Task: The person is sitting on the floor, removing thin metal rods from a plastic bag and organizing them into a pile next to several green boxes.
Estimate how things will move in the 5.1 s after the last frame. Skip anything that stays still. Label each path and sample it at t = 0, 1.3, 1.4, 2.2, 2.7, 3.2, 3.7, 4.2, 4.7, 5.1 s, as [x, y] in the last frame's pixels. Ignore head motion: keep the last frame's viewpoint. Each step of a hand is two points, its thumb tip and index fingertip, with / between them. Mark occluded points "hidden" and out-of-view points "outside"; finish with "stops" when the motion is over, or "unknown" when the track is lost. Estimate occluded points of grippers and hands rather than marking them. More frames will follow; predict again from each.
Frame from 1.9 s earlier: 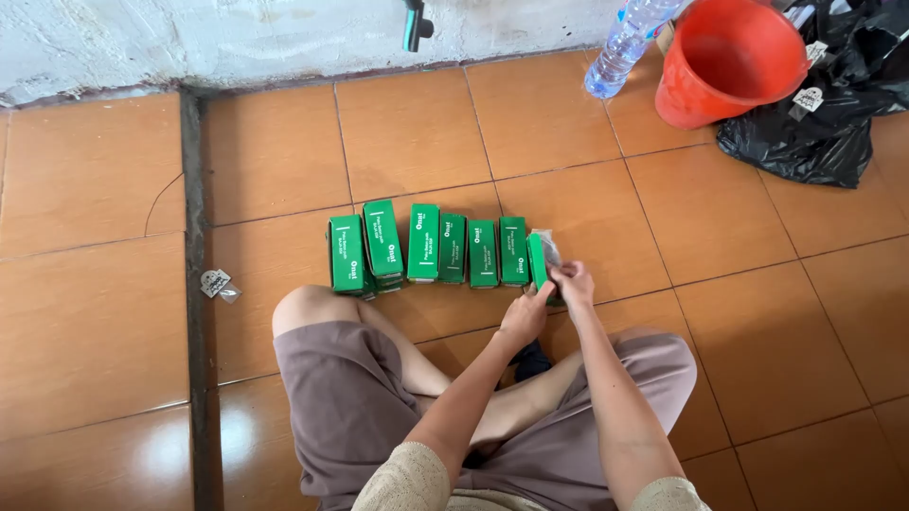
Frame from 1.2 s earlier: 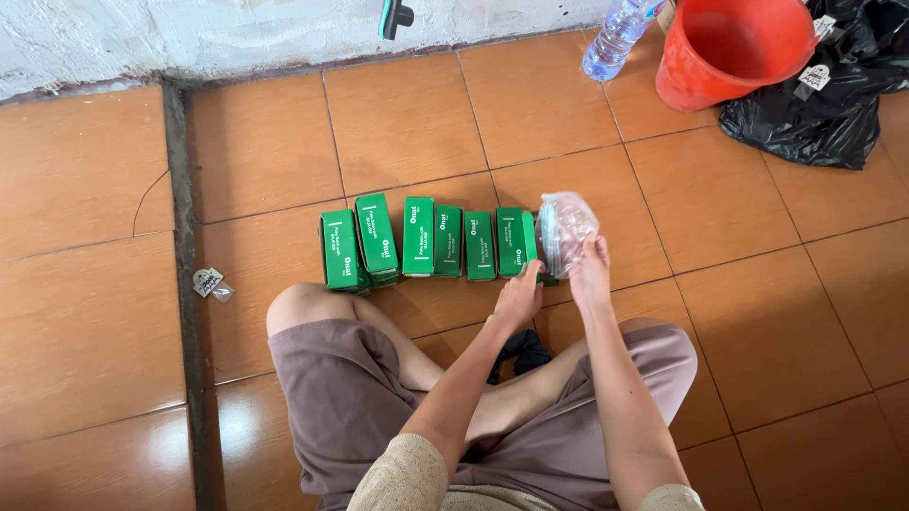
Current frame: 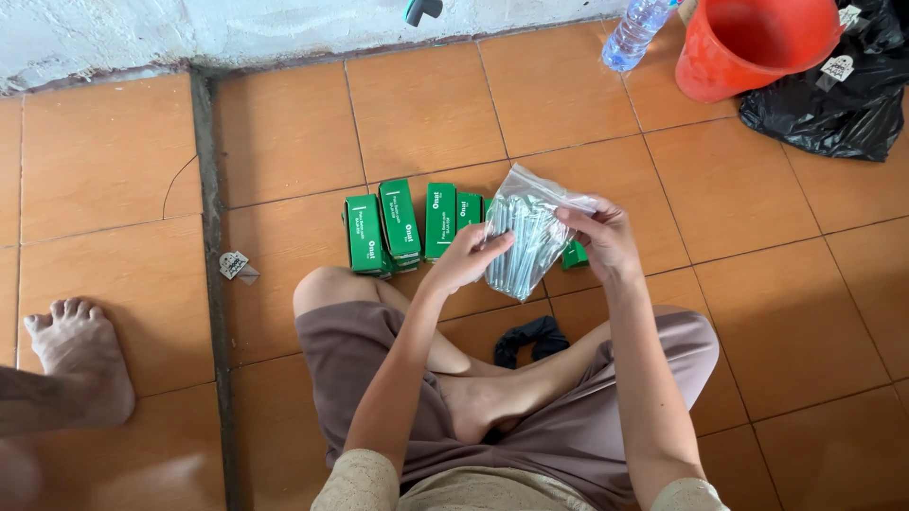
clear plastic bag: [528, 230] [528, 269] [524, 268] [532, 262] [527, 268] [528, 280] [507, 242] [498, 258] [533, 262] [535, 270]
bunch of thin metal rods: [521, 247] [528, 283] [525, 286] [525, 285] [519, 284] [522, 284] [512, 249] [506, 274] [532, 281] [534, 287]
left hand: [518, 230]/[497, 253] [523, 244]/[516, 266] [529, 242]/[520, 266] [508, 247]/[501, 271] [495, 256]/[487, 281] [504, 242]/[484, 261] [430, 267]/[473, 231] [469, 250]/[481, 244] [451, 264]/[458, 255] [495, 295]/[497, 273]
right hand: [562, 215]/[571, 203] [519, 252]/[530, 259] [516, 258]/[522, 261] [553, 239]/[556, 252] [563, 244]/[571, 260] [546, 262]/[495, 271] [549, 250]/[546, 248] [546, 275]/[550, 274] [562, 272]/[560, 266] [562, 277]/[560, 272]

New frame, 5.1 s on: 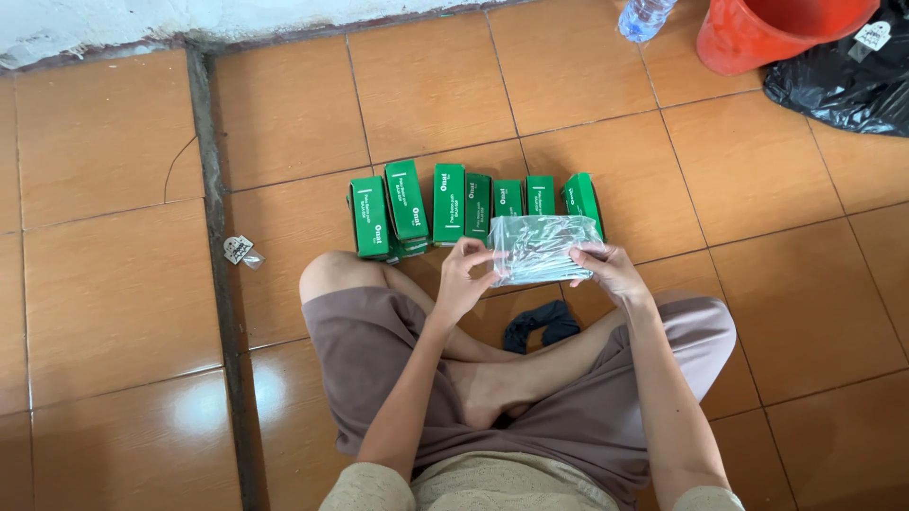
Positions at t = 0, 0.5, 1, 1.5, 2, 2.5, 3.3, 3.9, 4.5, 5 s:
clear plastic bag: [544, 248] [535, 272] [529, 261] [611, 250] [636, 213] [583, 217] [596, 205] [575, 216] stops
bunch of thin metal rods: [543, 265] [538, 281] [510, 286] [553, 282] [519, 301] [506, 296] [515, 294] [520, 299] [510, 296] [510, 293]
left hand: [503, 275]/[505, 253] [525, 296]/[527, 285] [518, 285]/[512, 297] [551, 288]/[544, 294] [536, 308]/[533, 302] [535, 300]/[527, 291] [521, 303]/[532, 288] [513, 311]/[520, 293] [489, 293]/[493, 268] [492, 324]/[491, 283]
right hand: [572, 254]/[570, 249] [545, 253]/[547, 252] [553, 231]/[548, 232] [643, 229]/[641, 224] [670, 215]/[676, 211] [602, 250]/[597, 242] [602, 238]/[605, 236] [569, 246]/[577, 248] [539, 278]/[538, 261] [545, 313]/[537, 283]

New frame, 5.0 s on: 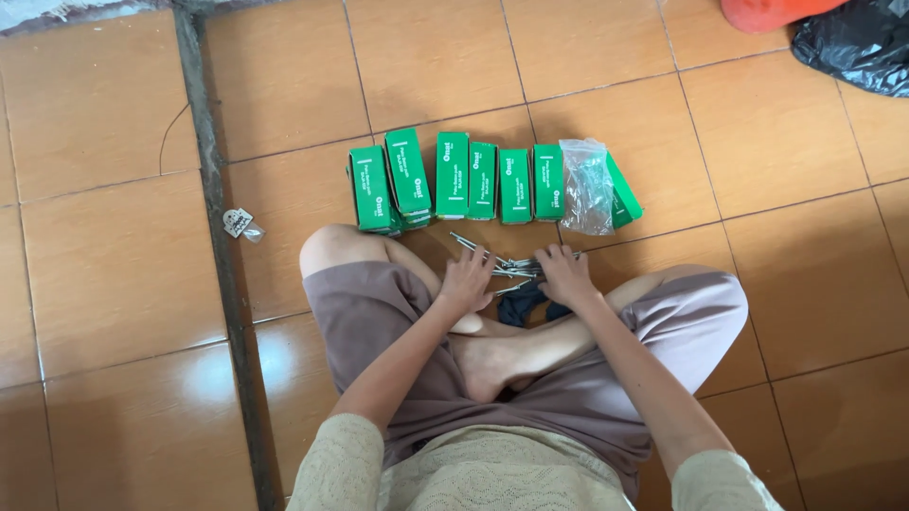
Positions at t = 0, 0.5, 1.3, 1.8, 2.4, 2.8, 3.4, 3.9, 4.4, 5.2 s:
thin metal rod: hidden hidden [538, 237] [537, 240] [550, 213] [512, 204] [501, 230] [494, 230] [483, 230] [506, 230]
left hand: [491, 297]/[491, 256] [483, 265]/[490, 257] [514, 297]/[507, 260] [509, 284]/[512, 258] [505, 204]/[508, 199] [516, 205]/[522, 204] [492, 196]/[503, 191] [491, 212]/[500, 205] [479, 213]/[489, 206] [512, 217]/[515, 209]
right hand: [545, 286]/[537, 256] [545, 252]/[541, 250] [545, 263]/[545, 259] [555, 250]/[554, 244] [563, 219]/[562, 213] [532, 238]/[522, 238] [514, 260]/[504, 271] [528, 252]/[525, 258] [543, 246]/[545, 245] [524, 230]/[517, 242]

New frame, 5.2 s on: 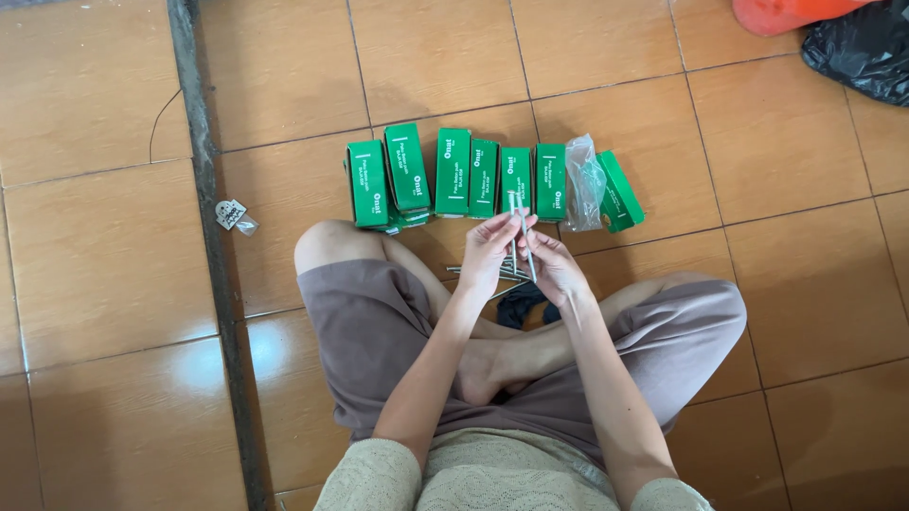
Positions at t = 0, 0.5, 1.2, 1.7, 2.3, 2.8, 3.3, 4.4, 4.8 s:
open green box: [618, 190] [618, 190] [618, 190] [618, 190] [618, 190] [622, 186] [616, 155] stops
thin metal rod: [513, 231] [503, 233] [483, 219] [485, 241] [502, 241] [502, 245] [509, 241] [536, 245] [542, 245]
thin metal rod: [527, 241] [512, 232] [487, 222] [488, 242] [506, 242] [507, 243] [515, 236] [549, 239] [559, 241]
thin metal rod: hidden hidden hidden hidden [539, 236] [527, 254] [531, 239] [595, 228] [613, 222]
left hand: [519, 219]/[522, 209] [509, 213]/[509, 206] [481, 199]/[485, 190] [484, 225]/[490, 220] [512, 228]/[511, 220] [509, 230]/[511, 233] [516, 227]/[517, 230] [539, 233]/[543, 230] [543, 233]/[546, 228]
right hand: [530, 231]/[522, 243] [526, 257]/[522, 262] [552, 257]/[553, 253] [541, 273]/[538, 268] [544, 246]/[550, 242] [581, 238]/[582, 230] [557, 242]/[557, 239] [582, 234]/[586, 231] [549, 250]/[548, 246]

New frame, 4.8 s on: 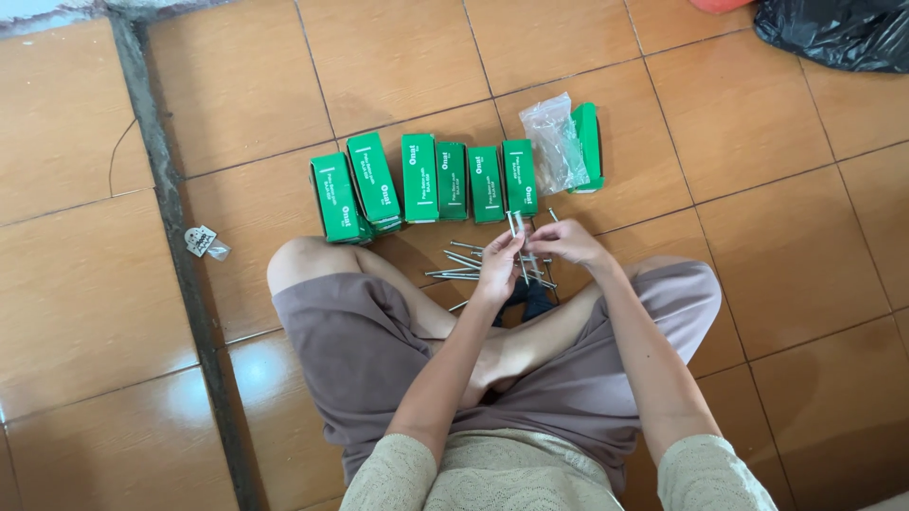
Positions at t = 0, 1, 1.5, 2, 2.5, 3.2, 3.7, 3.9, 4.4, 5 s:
bunch of thin metal rods: [472, 264] [472, 264] [488, 264] [493, 265] stops
thin metal rod: [518, 247] [527, 244] [578, 227] stops
thin metal rod: [528, 247] [571, 232] stops
thin metal rod: hidden hidden hidden hidden hidden [544, 219] [589, 232] [581, 227] stops
left hand: [522, 232]/[524, 227] [528, 232]/[522, 226] [522, 272]/[525, 258] [505, 272]/[511, 262] [504, 270]/[501, 257] [545, 247]/[549, 241] [495, 254]/[493, 253] [481, 255]/[484, 251] [467, 247]/[469, 246] [465, 234]/[463, 237]
right hand: [529, 248]/[528, 244] [535, 247]/[535, 242] [576, 233]/[575, 234] [562, 232]/[562, 227] [543, 265]/[549, 264] [540, 226]/[536, 220] [594, 237]/[590, 237] [588, 232]/[584, 236] [555, 230]/[554, 226] [514, 254]/[512, 250]

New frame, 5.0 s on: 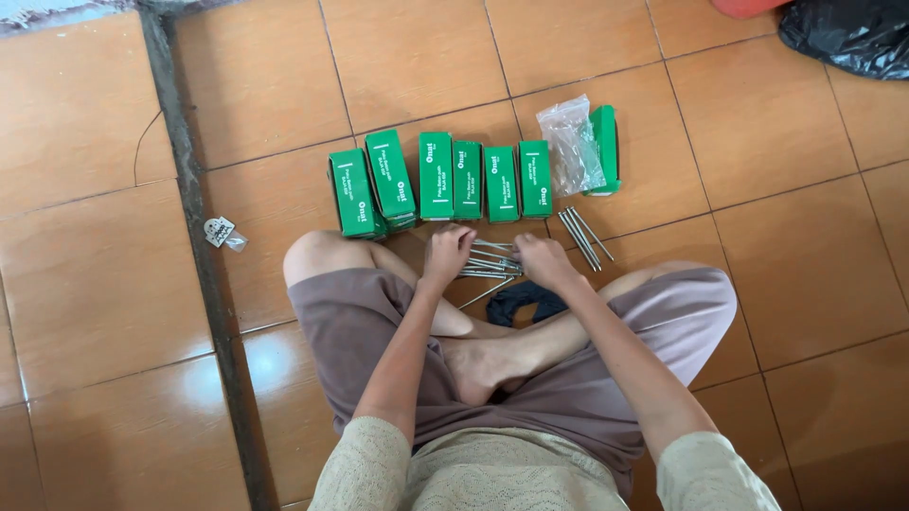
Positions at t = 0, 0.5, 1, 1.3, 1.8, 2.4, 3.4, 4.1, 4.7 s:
thin metal rod: [491, 244] [504, 226] [547, 209] [561, 202] [599, 223] [594, 231] [594, 232] [594, 232] hidden
thin metal rod: hidden hidden [475, 241] [475, 241] [479, 240] [486, 242] [516, 248] [524, 227] [529, 212]
left hand: [474, 234]/[472, 237] [499, 215]/[496, 217] [526, 236]/[527, 241] [538, 231]/[542, 235] [490, 229]/[488, 229] [482, 237]/[481, 236] [510, 247]/[511, 244] [518, 208]/[517, 210] [538, 221]/[544, 220]
right hand: [523, 256]/[521, 252] [528, 240]/[524, 237] [549, 204]/[548, 200] [547, 222]/[548, 214] [607, 232]/[602, 236] [602, 235]/[596, 232] [536, 246]/[534, 241] [542, 241]/[539, 252] [557, 222]/[549, 226]

